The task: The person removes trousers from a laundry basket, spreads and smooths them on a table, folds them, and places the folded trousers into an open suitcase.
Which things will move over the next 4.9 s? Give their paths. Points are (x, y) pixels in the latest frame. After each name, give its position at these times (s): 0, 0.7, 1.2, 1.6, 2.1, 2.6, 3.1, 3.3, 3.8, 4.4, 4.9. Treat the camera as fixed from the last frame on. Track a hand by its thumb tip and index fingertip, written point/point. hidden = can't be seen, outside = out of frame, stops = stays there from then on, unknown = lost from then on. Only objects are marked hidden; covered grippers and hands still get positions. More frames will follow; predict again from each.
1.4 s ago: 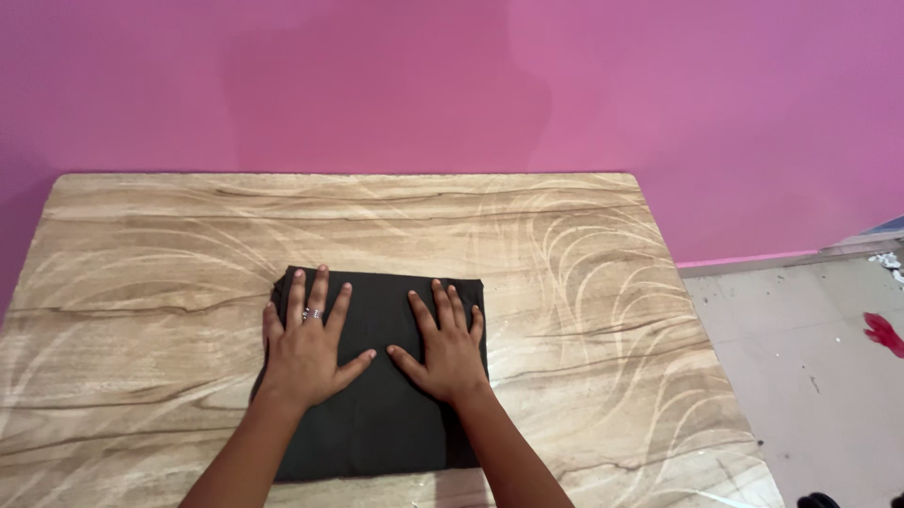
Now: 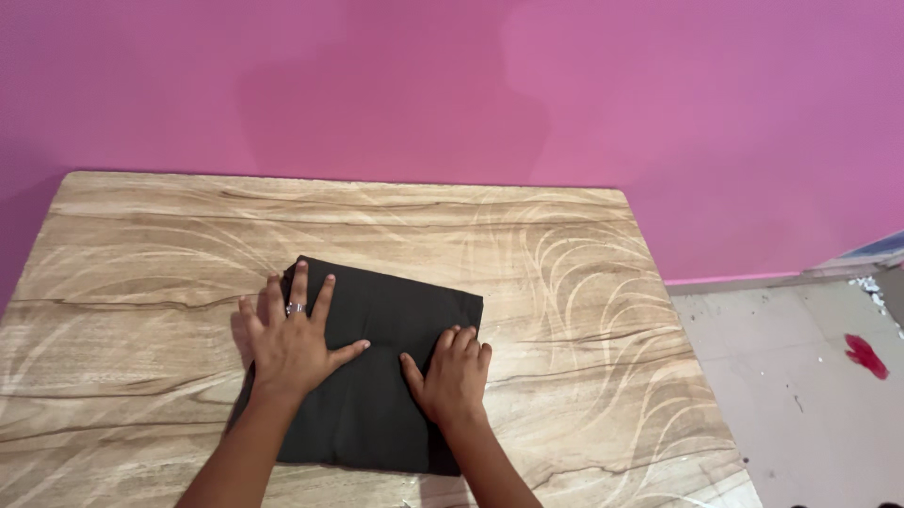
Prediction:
folded black trousers: (371, 368) (351, 398) (344, 404) (351, 402) (353, 400) (390, 347) (415, 327) (412, 326) (394, 327) (390, 333) (384, 365)
left hand: (367, 346)/(331, 276) (282, 402)/(186, 377) (272, 396)/(205, 383) (286, 401)/(283, 377) (294, 398)/(293, 385) (259, 370)/(281, 369) (333, 360)/(342, 432) (329, 345)/(361, 377) (339, 370)/(326, 356) (325, 353)/(319, 347) (304, 394)/(300, 380)
right hand: (405, 352)/(458, 325) (421, 355)/(454, 346) (405, 374)/(419, 375) (417, 366)/(422, 367) (411, 382)/(415, 378) (445, 351)/(441, 355) (447, 357)/(423, 351) (436, 358)/(413, 352) (498, 338)/(484, 349) (483, 353)/(481, 364) (489, 381)/(487, 389)

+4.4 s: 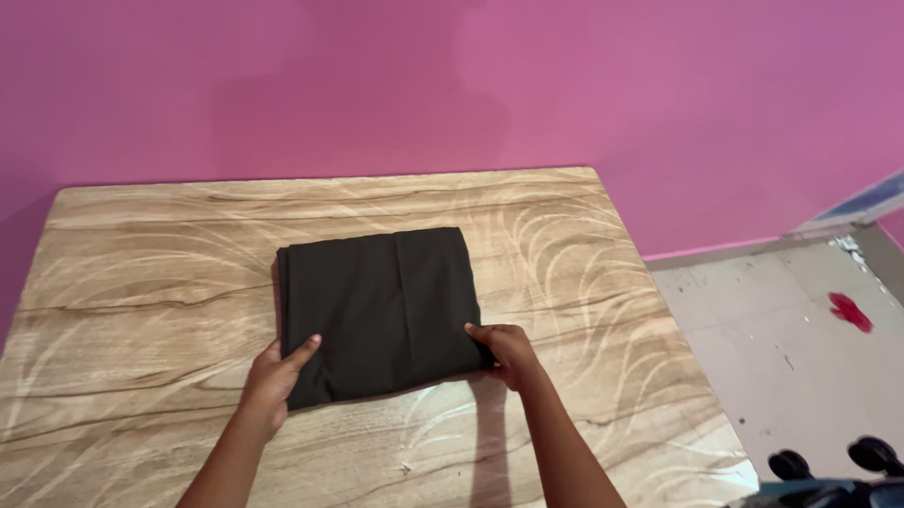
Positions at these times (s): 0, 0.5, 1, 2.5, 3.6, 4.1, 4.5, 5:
folded black trousers: (380, 313) (372, 341) (419, 412) (728, 477) outside outside stops
left hand: (318, 335)/(313, 332) (302, 375)/(298, 364) (353, 470)/(346, 457) outside outside outside outside outside
right hand: (469, 324)/(469, 336) (475, 347)/(476, 357) (543, 424)/(535, 423) outside/(848, 499) outside outside stops

